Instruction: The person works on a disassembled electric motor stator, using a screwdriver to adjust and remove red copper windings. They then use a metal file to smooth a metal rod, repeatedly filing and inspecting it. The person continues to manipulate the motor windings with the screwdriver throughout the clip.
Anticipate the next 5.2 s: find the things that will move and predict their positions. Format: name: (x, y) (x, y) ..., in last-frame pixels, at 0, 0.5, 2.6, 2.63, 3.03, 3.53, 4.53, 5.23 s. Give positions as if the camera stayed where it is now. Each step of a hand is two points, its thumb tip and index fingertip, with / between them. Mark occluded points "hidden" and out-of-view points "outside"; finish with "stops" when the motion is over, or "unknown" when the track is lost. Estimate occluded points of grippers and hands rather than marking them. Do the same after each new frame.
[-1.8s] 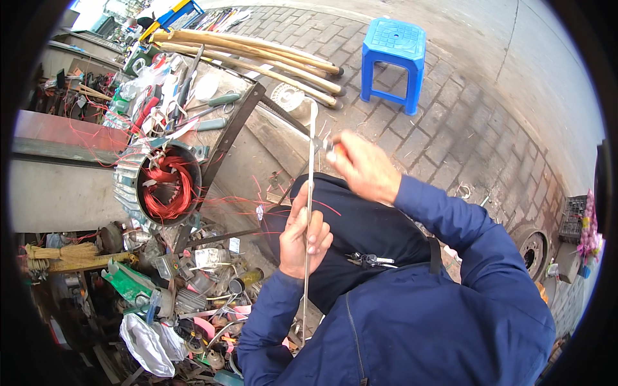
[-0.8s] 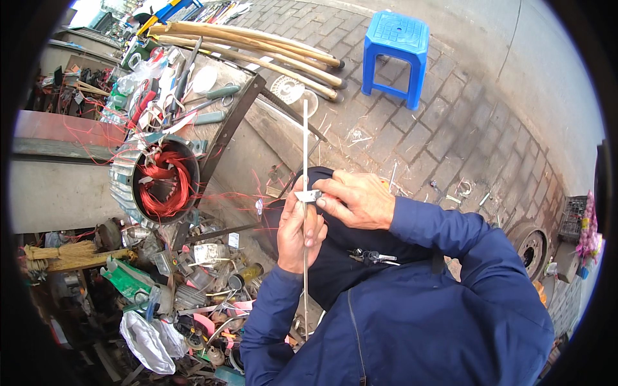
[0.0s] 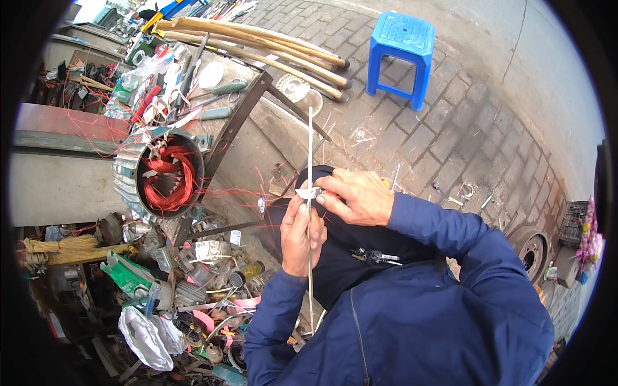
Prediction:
thin bamboo strip: (309, 220) (308, 217) (306, 220) (307, 220) (307, 222) (316, 232) (314, 226) (315, 235)
orange utility knife: (330, 195) (330, 195) (335, 168) (329, 181) (329, 187) (338, 145) (342, 154) (341, 149)
left hand: (302, 204)/(308, 183) (301, 200)/(308, 182) (301, 205)/(306, 179) (299, 203)/(305, 177) (298, 204)/(302, 180) (308, 218)/(316, 193) (303, 185)/(312, 158) (309, 199)/(315, 173)
right hand: (326, 200)/(324, 187) (325, 200)/(324, 187) (329, 166)/(325, 157) (324, 185)/(319, 174) (320, 192)/(316, 179) (331, 147)/(329, 140) (322, 162)/(334, 148) (334, 151)/(332, 141)

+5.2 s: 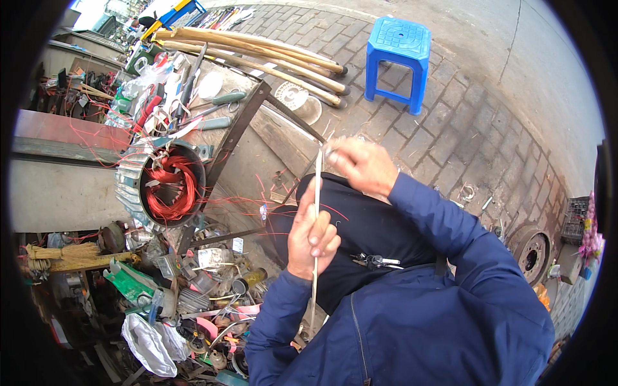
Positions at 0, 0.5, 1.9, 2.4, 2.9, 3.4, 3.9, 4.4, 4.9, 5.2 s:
thin bamboo strip: (316, 241) (316, 240) (311, 235) (257, 249) (177, 199) (210, 149) (294, 193) (271, 181) (272, 182) (279, 182)
orange utility knife: (340, 156) (348, 162) (357, 123) (208, 79) (223, 91) stops
left hand: (309, 207)/(315, 181) (309, 207)/(317, 182) (299, 231)/(310, 207) (255, 266)/(269, 257) (190, 241)/(188, 220) (238, 194)/(237, 187) (215, 203)/(192, 185) (222, 196)/(201, 187) (221, 188)/(199, 183) (219, 190)/(196, 181)
right hand: (333, 159)/(330, 149) (327, 159)/(328, 163) (345, 124)/(346, 117) (207, 84)/(217, 79) (143, 73)/(144, 93) (217, 156)/(220, 165) (220, 185)/(221, 196) stops

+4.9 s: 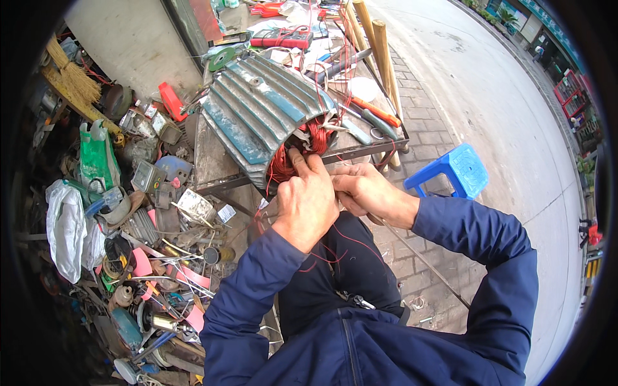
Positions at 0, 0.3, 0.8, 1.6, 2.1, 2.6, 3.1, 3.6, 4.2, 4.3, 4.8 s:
thin bamboo strip: (386, 226) (375, 223) (378, 215) (367, 217) (381, 231) (240, 290) (129, 368) (275, 323) (336, 301) (340, 300) (346, 300)
orange utility knife: (373, 110) (373, 110) (373, 110) (373, 110) (373, 110) (373, 110) (355, 100) (353, 86) (400, 247) (394, 253) (386, 255)
left hand: (321, 185)/(307, 163) (315, 183)/(304, 158) (285, 200)/(279, 177) (274, 83)/(282, 67) (236, 121)/(236, 98) (101, 318)/(106, 277) (139, 383)/(98, 350) (279, 269)/(293, 235) (366, 243)/(381, 224) (374, 244)/(388, 227) (375, 247)/(387, 231)
right hand: (332, 182)/(320, 188) (323, 181)/(314, 185) (317, 174)/(301, 157) (309, 171)/(291, 157) (332, 199)/(328, 176) (310, 206)/(308, 190) (356, 99)/(361, 99) (360, 89)/(361, 87) (399, 254)/(403, 232) (394, 258)/(398, 239) (386, 259)/(389, 245)

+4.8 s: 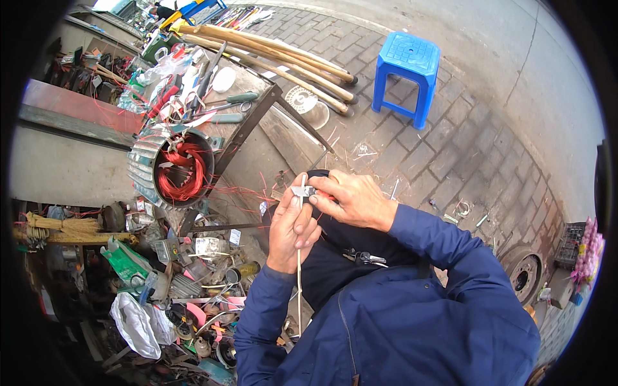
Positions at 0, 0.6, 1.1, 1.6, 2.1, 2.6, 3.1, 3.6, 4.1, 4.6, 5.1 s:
thin bamboo strip: (298, 259) (296, 261) (285, 279) (294, 264) (292, 274) (294, 256) (289, 235) (291, 235) (294, 238) (293, 237) (305, 250)
orange utility knife: (324, 195) (324, 192) (378, 127) (319, 200) (358, 142) (324, 167) (317, 185) (315, 203) (318, 207) (319, 206) (344, 144)
left hand: (294, 197)/(302, 174) (293, 207)/(301, 186) (285, 224)/(295, 201) (289, 205)/(297, 185) (292, 219)/(303, 195) (289, 210)/(306, 203) (283, 216)/(292, 195) (284, 213)/(293, 191) (288, 219)/(294, 194) (286, 222)/(291, 198) (298, 244)/(309, 218)
right hand: (316, 201)/(315, 185) (320, 199)/(314, 183) (357, 124)/(360, 118) (314, 204)/(311, 190) (338, 142)/(340, 136) (304, 175)/(308, 179) (309, 191)/(311, 176) (306, 208)/(303, 196) (312, 213)/(307, 198) (312, 211)/(307, 198) (333, 141)/(333, 135)

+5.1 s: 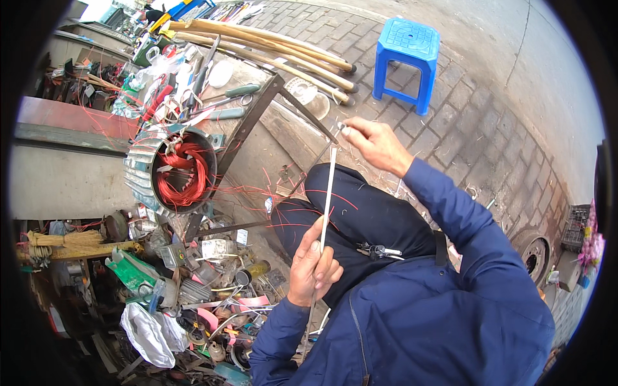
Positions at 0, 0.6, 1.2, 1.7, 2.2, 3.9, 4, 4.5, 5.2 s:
thin bamboo strip: (322, 249) (315, 244) (312, 244) (309, 245) (312, 251) (307, 263) (307, 256) (309, 243) (305, 242)
orange utility knife: (353, 134) (337, 155) (333, 186) (332, 198) (333, 179) (342, 145) (333, 164) (338, 139) (342, 141)
left hand: (314, 243)/(324, 214) (306, 207)/(313, 180) (304, 205)/(306, 178) (299, 204)/(304, 178) (304, 212)/(309, 185) (303, 228)/(309, 203) (302, 222)/(309, 197) (301, 231)/(311, 204) (298, 229)/(303, 203)
right hand: (343, 131)/(342, 125) (313, 166)/(324, 166) (328, 191)/(323, 175) (330, 206)/(322, 189) (330, 183)/(325, 168) (329, 148)/(335, 143) (317, 175)/(326, 171) (316, 150)/(330, 142) (328, 141)/(329, 131)

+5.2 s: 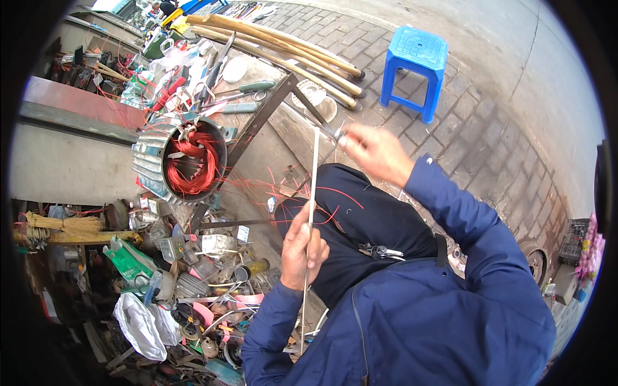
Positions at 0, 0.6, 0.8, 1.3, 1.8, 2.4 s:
thin bamboo strip: (310, 237) (310, 236) (306, 228) (304, 231) (159, 241) (235, 158)
orange utility knife: (351, 141) (347, 139) (328, 201) (342, 99) (258, 77) (201, 102)
left hand: (303, 224)/(310, 200) (303, 224)/(311, 200) (298, 214)/(303, 191) (291, 229)/(307, 204) (162, 249)/(171, 234) (270, 154)/(245, 140)
right hand: (339, 139)/(339, 131) (333, 139)/(336, 138) (323, 208)/(319, 194) (332, 101)/(337, 101) (247, 82)/(252, 76) (214, 169)/(175, 155)

